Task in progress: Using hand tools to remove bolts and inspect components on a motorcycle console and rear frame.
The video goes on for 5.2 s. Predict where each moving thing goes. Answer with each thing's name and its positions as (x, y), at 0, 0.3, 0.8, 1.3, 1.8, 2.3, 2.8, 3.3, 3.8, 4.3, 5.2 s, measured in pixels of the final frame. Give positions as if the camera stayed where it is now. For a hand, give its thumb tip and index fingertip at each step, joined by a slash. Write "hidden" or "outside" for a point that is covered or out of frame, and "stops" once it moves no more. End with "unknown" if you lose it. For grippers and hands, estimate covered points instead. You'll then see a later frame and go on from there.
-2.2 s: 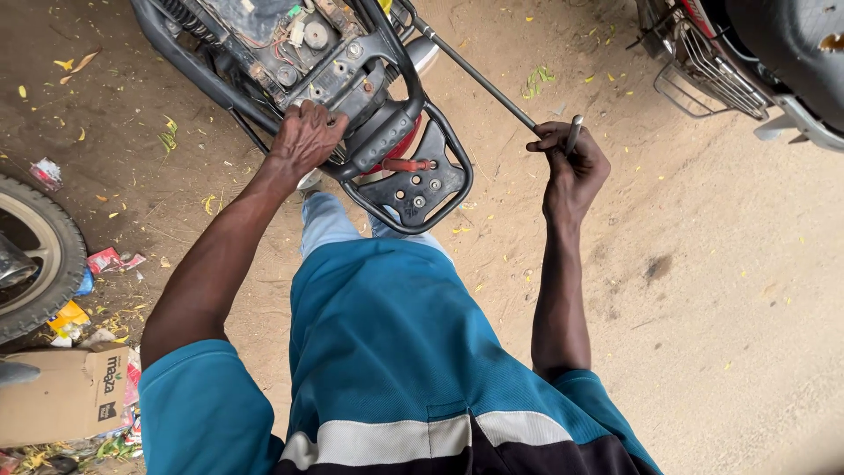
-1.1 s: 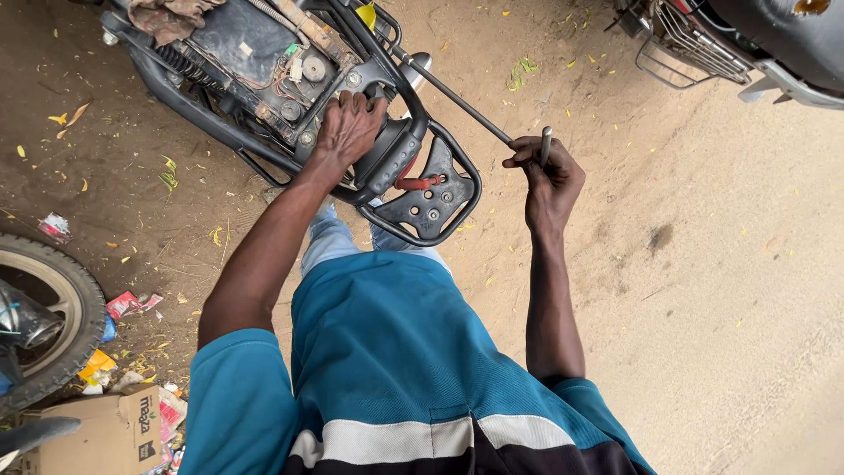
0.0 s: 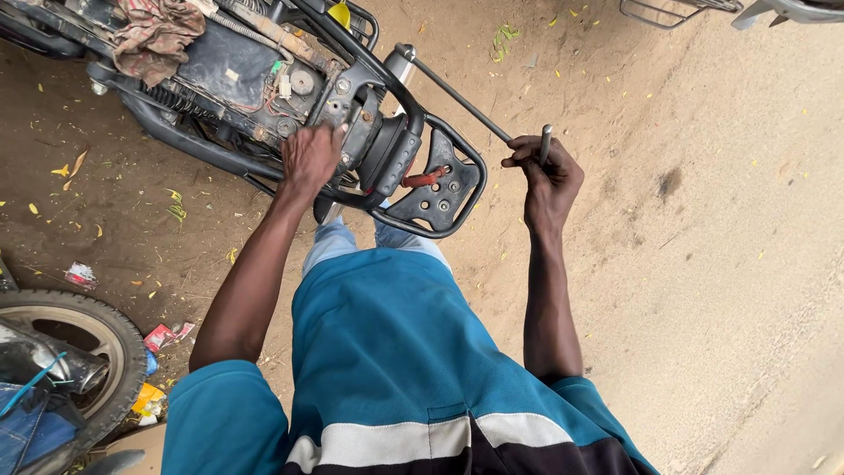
T-handle socket wrench: (477, 113) (473, 111) (473, 109) (482, 109) (467, 106) (441, 114) (452, 111) (448, 118) (446, 121) (432, 123) (320, 172)
left hand: (339, 130)/(329, 129) (355, 146)/(326, 142) (342, 162)/(329, 173) (306, 169)/(307, 177) (324, 185)/(319, 188) (281, 198)/(285, 202) (354, 167)/(359, 168) (363, 162)/(364, 171) (360, 165)/(362, 171) (352, 202)/(358, 198) (278, 224)/(302, 224)
right hand: (524, 157)/(517, 150) (517, 158)/(510, 149) (519, 158)/(512, 148) (534, 153)/(529, 147) (529, 143)/(525, 144) (520, 141)/(516, 148) (530, 148)/(528, 153) (526, 150)/(523, 155) (522, 152)/(519, 155) (507, 153)/(505, 159) (410, 211)/(397, 225)

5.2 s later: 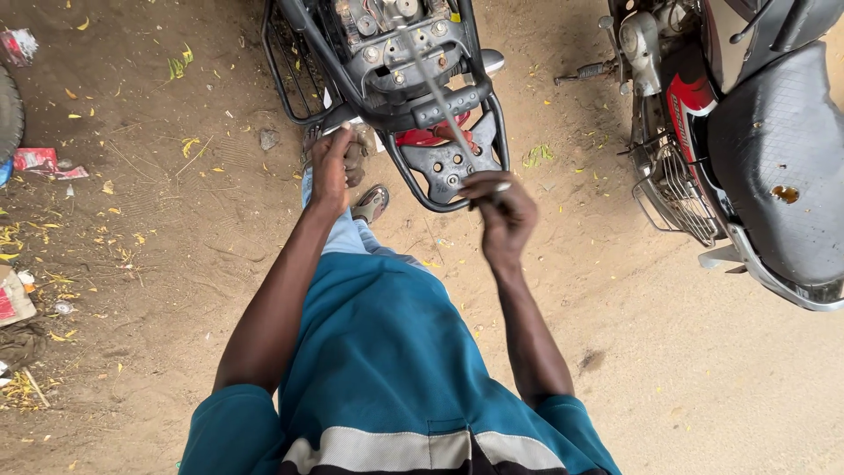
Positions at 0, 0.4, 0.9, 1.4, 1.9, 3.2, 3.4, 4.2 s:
T-handle socket wrench: (444, 108) (297, 114) (282, 100) (288, 91) (308, 87) (307, 95) (311, 94) (361, 99)
round black wired buzzer: (367, 25) (367, 25) (367, 25) (367, 25) (367, 25) (367, 25) (367, 25) (428, 98)
left hand: (346, 130)/(364, 146) (295, 101)/(319, 129) (273, 82)/(293, 122) (285, 76)/(293, 117) (308, 72)/(311, 112) (305, 78)/(306, 116) (315, 80)/(313, 116) (377, 98)/(371, 119)
right hand: (484, 195)/(472, 196) (357, 228)/(334, 211) (420, 68)/(420, 74) (429, 57)/(423, 60) (429, 78)/(425, 82) (441, 82)/(442, 84) (448, 82)/(448, 84) (421, 110)/(431, 94)

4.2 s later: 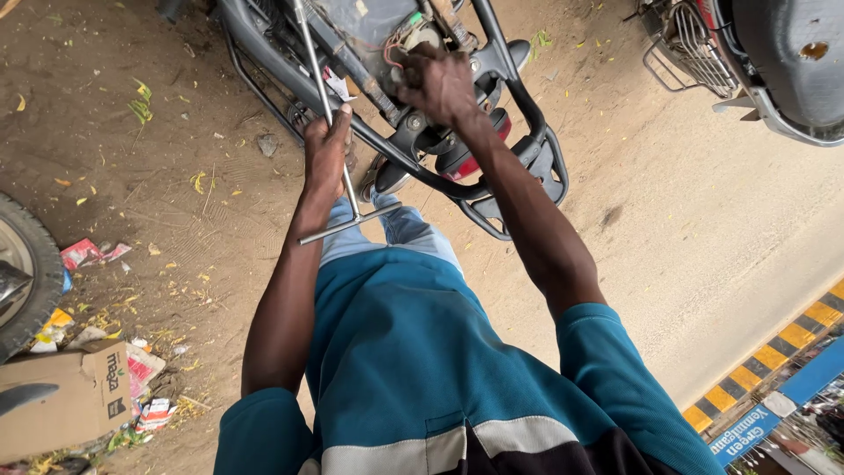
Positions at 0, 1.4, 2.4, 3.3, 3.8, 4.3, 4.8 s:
T-handle socket wrench: (330, 116) (352, 113) (351, 116) (339, 121) (344, 101) outside outside
round black wired buzzer: (402, 92) (382, 99) (381, 99) (374, 78) stops
small bunch of metal bolts: hidden hidden hidden hidden hidden (335, 123) (353, 53)
left hand: (346, 108)/(347, 134) (384, 110)/(366, 93) (384, 113)/(369, 86) (363, 113)/(355, 93) (332, 75)/(351, 73) (324, 101)/(322, 92) (332, 33)/(338, 40)
right hand: (397, 93)/(402, 65) (406, 103)/(396, 85) (404, 93)/(404, 81) (403, 115)/(398, 108) (376, 177)/(390, 178) (443, 25)/(452, 21) (426, 7)/(433, 22)

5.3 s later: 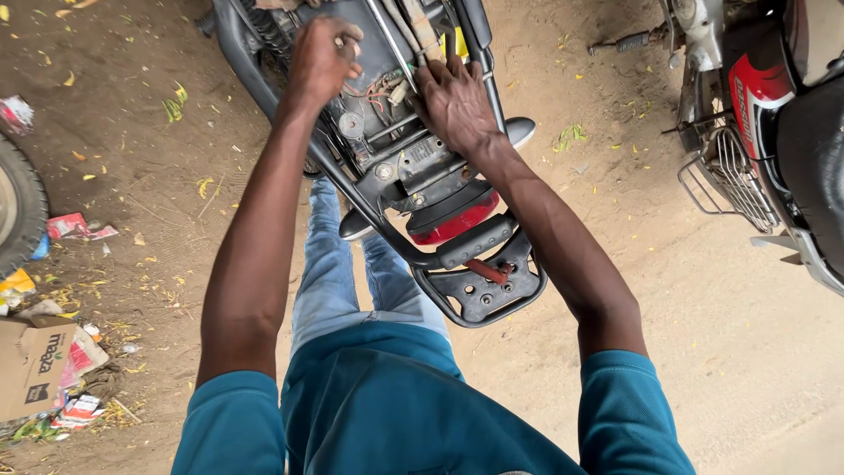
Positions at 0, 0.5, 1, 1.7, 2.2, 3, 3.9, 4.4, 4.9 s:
T-handle socket wrench: (393, 45) (404, 40) (396, 13) (417, 20) stops
round black wired buzzer: (351, 125) (351, 125) (351, 125) (340, 108) (352, 117) (355, 117) (370, 123) stops
small bunch of metal bolts: (346, 45) outside stops
left hand: (351, 48)/(355, 33) (339, 13)/(355, 8) (362, 122)/(345, 85) (339, 108)/(338, 76) (340, 92)/(356, 88) (344, 99)/(360, 91) (370, 125)/(371, 100) (376, 129)/(359, 85) (380, 132)/(371, 89)
right hand: (413, 97)/(423, 78) (424, 91)/(431, 70) (425, 80)/(431, 62) (372, 99)/(362, 86) (374, 106)/(367, 95) (385, 100)/(374, 87) (396, 119)/(391, 99) (393, 123)/(387, 95) (417, 139)/(387, 96)

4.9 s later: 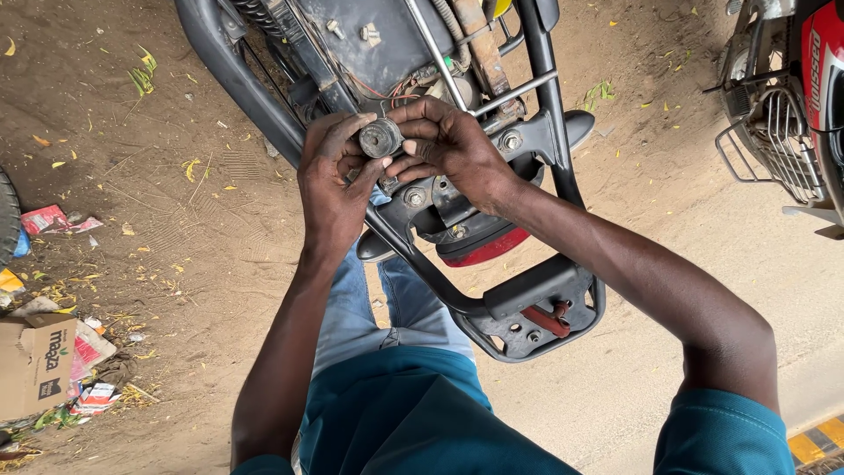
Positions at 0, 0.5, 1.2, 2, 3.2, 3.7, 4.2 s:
round black wired buzzer: (380, 137) (382, 136) (388, 132) (391, 135) (399, 141) (401, 143) (406, 145)
left hand: (387, 163)/(373, 117) (389, 162)/(376, 114) (381, 154)/(367, 118) (400, 159)/(387, 107) (403, 169)/(384, 122) (398, 167)/(391, 133) (403, 167)/(397, 142)
right hand: (429, 166)/(392, 120) (418, 137)/(399, 114) (400, 157)/(398, 103) (415, 133)/(402, 115) (405, 155)/(403, 110) (401, 163)/(400, 114) (405, 163)/(410, 130)

